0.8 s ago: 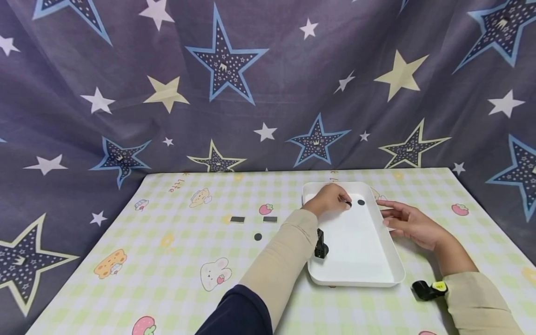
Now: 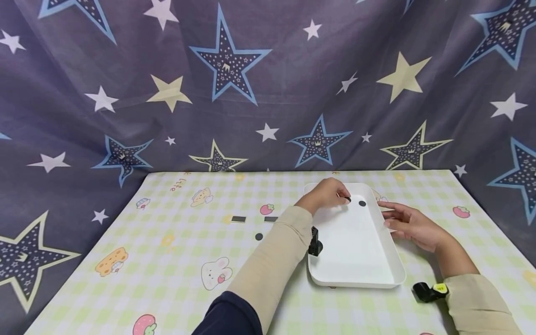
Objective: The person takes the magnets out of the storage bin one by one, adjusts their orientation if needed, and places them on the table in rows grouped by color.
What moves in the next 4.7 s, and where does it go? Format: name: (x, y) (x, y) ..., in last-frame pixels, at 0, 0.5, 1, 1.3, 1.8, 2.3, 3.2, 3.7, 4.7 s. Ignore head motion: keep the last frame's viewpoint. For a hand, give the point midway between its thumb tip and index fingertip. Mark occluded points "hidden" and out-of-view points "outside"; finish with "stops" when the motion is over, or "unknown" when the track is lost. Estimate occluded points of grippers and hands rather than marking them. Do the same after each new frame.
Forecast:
round black magnet: (348, 199) (345, 198) (339, 201) (335, 202) (324, 205) (308, 207) (287, 210) (277, 213) (255, 217)
left hand: (341, 200) (339, 199) (332, 201) (328, 203) (318, 206) (302, 207) (282, 211) (272, 213) (250, 217)

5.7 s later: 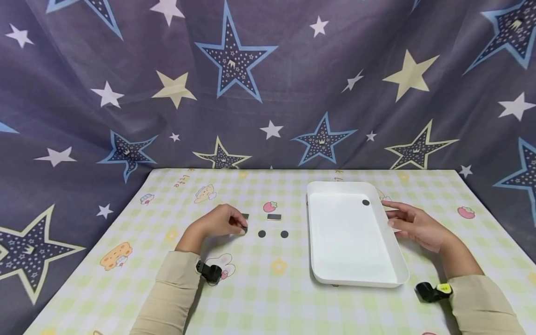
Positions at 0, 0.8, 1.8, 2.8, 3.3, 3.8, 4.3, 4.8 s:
left hand: (238, 230) (239, 222) (258, 207) (288, 198) (308, 194) (331, 192) (341, 189) (350, 195)

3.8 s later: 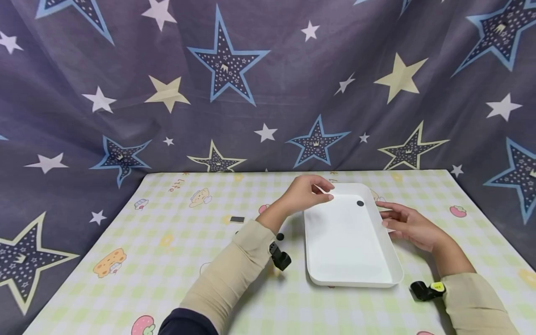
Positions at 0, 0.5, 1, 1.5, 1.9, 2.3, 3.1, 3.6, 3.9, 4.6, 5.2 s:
left hand: (325, 193) (335, 191) (344, 196) (348, 200) (348, 202) (351, 205) (354, 208) (355, 208) (354, 209) (349, 205) (345, 201)

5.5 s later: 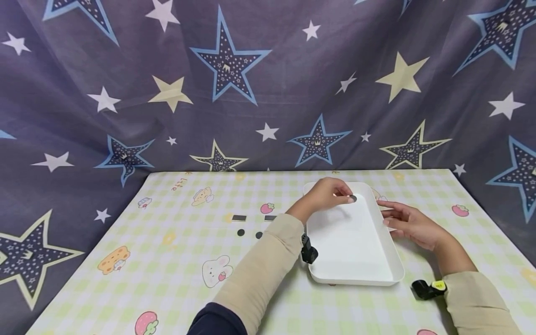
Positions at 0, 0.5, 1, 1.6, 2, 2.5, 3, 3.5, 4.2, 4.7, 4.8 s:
round black magnet: (353, 198) (346, 197) (335, 201) (312, 205) (299, 208) (281, 213) (263, 211) (243, 216) (227, 222) (223, 228) (223, 229)
left hand: (344, 198) (338, 196) (327, 201) (304, 205) (292, 208) (275, 213) (256, 212) (237, 216) (221, 222) (217, 228) (216, 229)

